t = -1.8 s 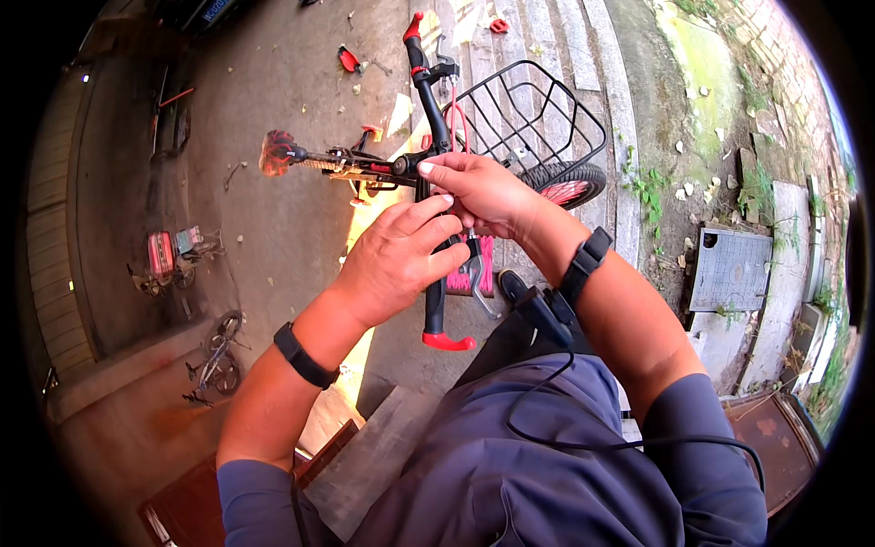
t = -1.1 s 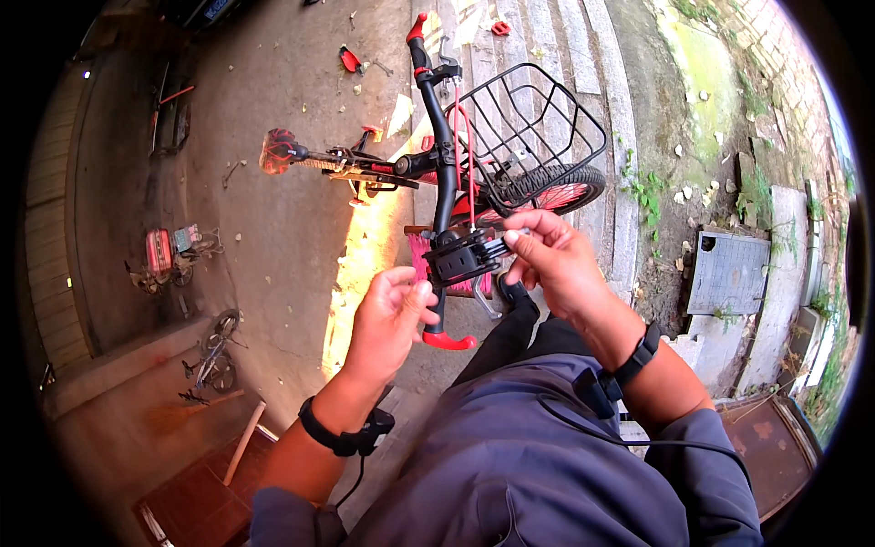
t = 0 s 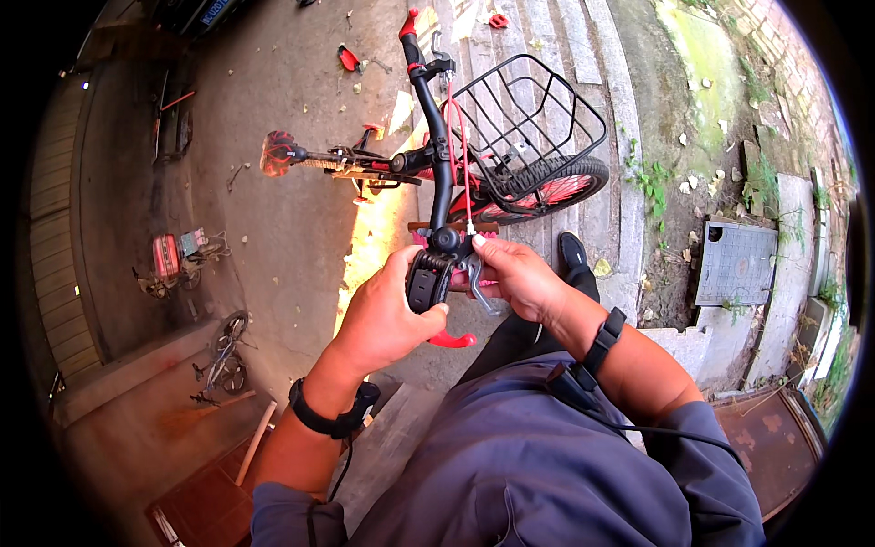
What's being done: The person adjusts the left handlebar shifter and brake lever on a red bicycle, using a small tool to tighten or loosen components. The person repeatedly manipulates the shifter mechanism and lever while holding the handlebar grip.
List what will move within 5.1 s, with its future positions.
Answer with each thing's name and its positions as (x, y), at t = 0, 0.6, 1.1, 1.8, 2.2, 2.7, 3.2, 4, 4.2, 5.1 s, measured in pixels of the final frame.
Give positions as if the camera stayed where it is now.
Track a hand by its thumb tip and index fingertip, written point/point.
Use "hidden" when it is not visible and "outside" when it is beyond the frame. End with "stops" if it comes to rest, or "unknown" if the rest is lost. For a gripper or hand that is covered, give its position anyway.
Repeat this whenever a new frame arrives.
left hand: (440, 307)/(420, 251) (395, 285)/(423, 238) (433, 305)/(424, 265) (438, 292)/(428, 260) (436, 289)/(425, 258) (447, 299)/(424, 256) (454, 305)/(424, 259) (437, 291)/(423, 265) (441, 283)/(424, 251) (432, 265)/(433, 280)

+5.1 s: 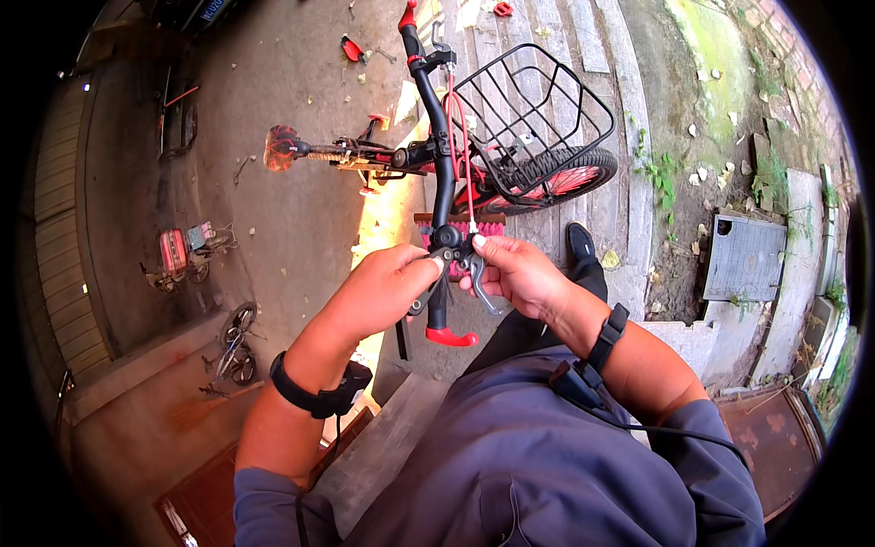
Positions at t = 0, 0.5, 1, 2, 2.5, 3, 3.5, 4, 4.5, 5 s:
black folding multi-tool: (429, 278) (409, 282) (415, 278) (422, 274) (424, 270) (419, 265) (408, 272) (412, 275) (405, 301) (431, 287)
left hand: (433, 264)/(435, 278) (415, 277)/(421, 272) (425, 282)/(417, 265) (427, 293)/(417, 254) (427, 288)/(417, 258) (406, 280)/(430, 238) (422, 285)/(413, 273) (426, 284)/(415, 289) (429, 282)/(419, 301) (443, 302)/(425, 301)

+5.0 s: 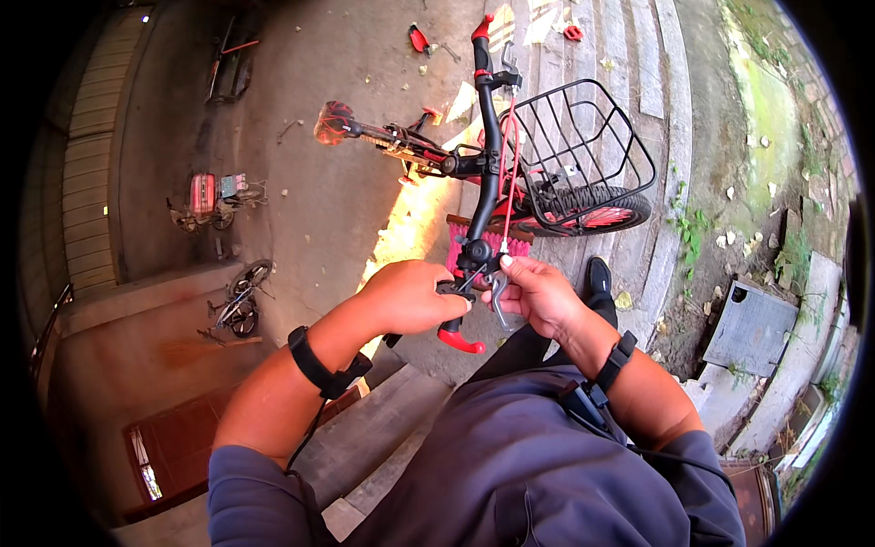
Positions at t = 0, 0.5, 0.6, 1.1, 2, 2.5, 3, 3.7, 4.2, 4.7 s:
black folding multi-tool: (453, 291) (448, 343) (458, 345) (468, 340) (449, 284) (454, 282) (458, 281) (461, 274) (460, 283) (455, 284)
left hand: (460, 308)/(443, 303) (451, 312)/(491, 338) (452, 312)/(503, 345) (445, 324)/(486, 316) (468, 288)/(459, 279) (473, 285)/(463, 279) (481, 281)/(471, 288) (483, 264)/(484, 273) (482, 291)/(461, 278) (459, 303)/(461, 266)
right hand: (504, 260)/(491, 270) (519, 288)/(506, 263) (513, 301)/(496, 285) (499, 277)/(492, 293) (501, 270)/(492, 263) (499, 269)/(488, 266) (498, 268)/(487, 268) (496, 269)/(488, 270) stops

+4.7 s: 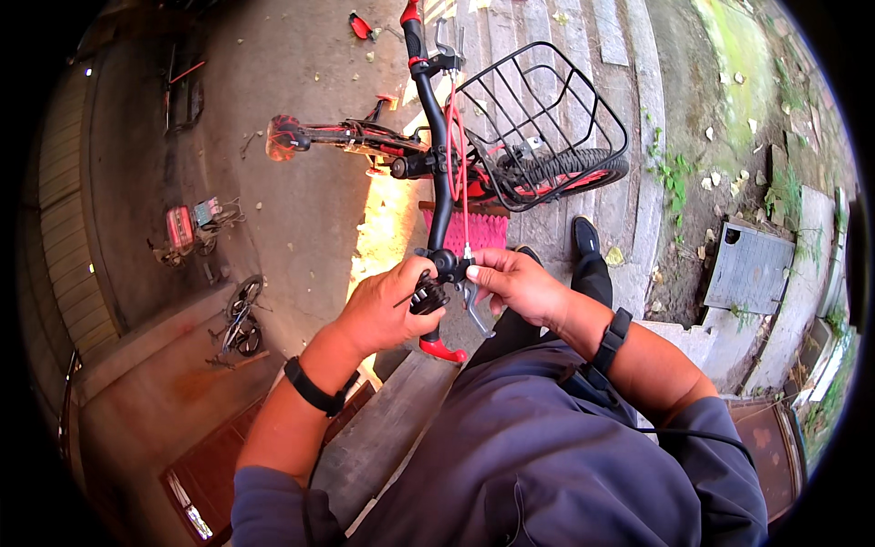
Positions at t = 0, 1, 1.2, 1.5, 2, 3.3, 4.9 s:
black folding multi-tool: (427, 294) (432, 260) (431, 260) (407, 242) (414, 246) (442, 267) (437, 284)
left hand: (435, 312)/(429, 275) (425, 281)/(456, 272) (423, 280)/(451, 272) (427, 282)/(451, 268) (419, 280)/(446, 260) (436, 304)/(439, 241) (458, 304)/(430, 261)
right hand: (467, 271)/(459, 275) (475, 251)/(470, 241) (450, 208)/(441, 198) (382, 213)/(386, 229) (387, 212)/(385, 229) (479, 252)/(465, 240) (476, 270)/(468, 256)

